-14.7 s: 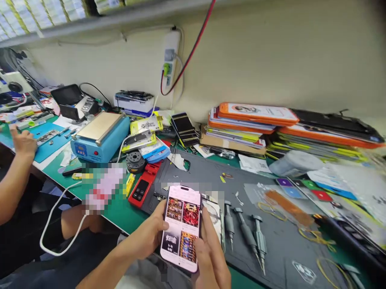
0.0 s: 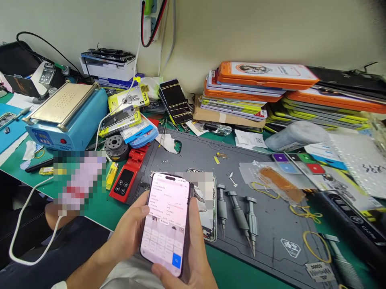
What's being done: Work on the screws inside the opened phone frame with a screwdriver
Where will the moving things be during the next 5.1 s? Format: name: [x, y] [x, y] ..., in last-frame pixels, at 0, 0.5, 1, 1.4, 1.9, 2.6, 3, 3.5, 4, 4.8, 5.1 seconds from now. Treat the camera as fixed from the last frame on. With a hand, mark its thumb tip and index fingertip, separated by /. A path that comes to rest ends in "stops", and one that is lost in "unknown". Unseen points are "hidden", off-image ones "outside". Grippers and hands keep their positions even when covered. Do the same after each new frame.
left hand: [153, 204]/[169, 196] [155, 209]/[169, 194] [156, 205]/[167, 191] [155, 205]/[167, 191] [154, 206]/[166, 190] [155, 208]/[164, 190] [155, 212]/[169, 198] [150, 208]/[168, 199] [161, 216]/[165, 197] [154, 207]/[164, 200] [156, 210]/[166, 200]
right hand: [155, 251]/[184, 202] [182, 232]/[194, 202] [159, 232]/[186, 198] [174, 228]/[186, 196] [169, 228]/[186, 195] [171, 235]/[186, 201] [169, 232]/[184, 201] [174, 242]/[190, 204] [174, 247]/[187, 209] [174, 250]/[187, 205] [174, 244]/[198, 205]

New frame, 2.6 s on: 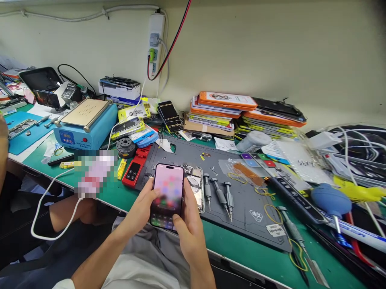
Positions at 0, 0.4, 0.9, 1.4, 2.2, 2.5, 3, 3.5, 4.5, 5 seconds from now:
black touchscreen smartphone: [166, 197] [169, 199] [168, 197] [168, 197] [168, 198] [168, 199] [169, 200] [173, 203] [172, 203] [171, 199]
left hand: [160, 187]/[166, 178] [161, 188]/[171, 182] [158, 181]/[170, 181] [166, 191]/[167, 182] [160, 185]/[167, 184] [162, 185]/[168, 184] [161, 187]/[169, 185] [166, 191]/[175, 188] [162, 192]/[172, 190] [165, 198]/[171, 185]
right hand: [173, 211]/[183, 182] [172, 204]/[182, 183] [175, 215]/[186, 184] [175, 216]/[184, 186] [176, 215]/[184, 186] [176, 211]/[192, 186] [178, 209]/[191, 185] [174, 208]/[182, 186] [183, 205]/[192, 184] [175, 211]/[188, 184]

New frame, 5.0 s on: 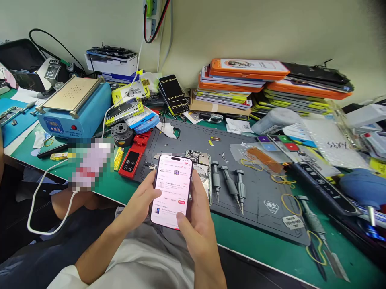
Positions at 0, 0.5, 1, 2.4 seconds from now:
right hand: [176, 205]/[192, 175] [179, 204]/[192, 176] [181, 202]/[194, 175] [186, 200]/[197, 178]

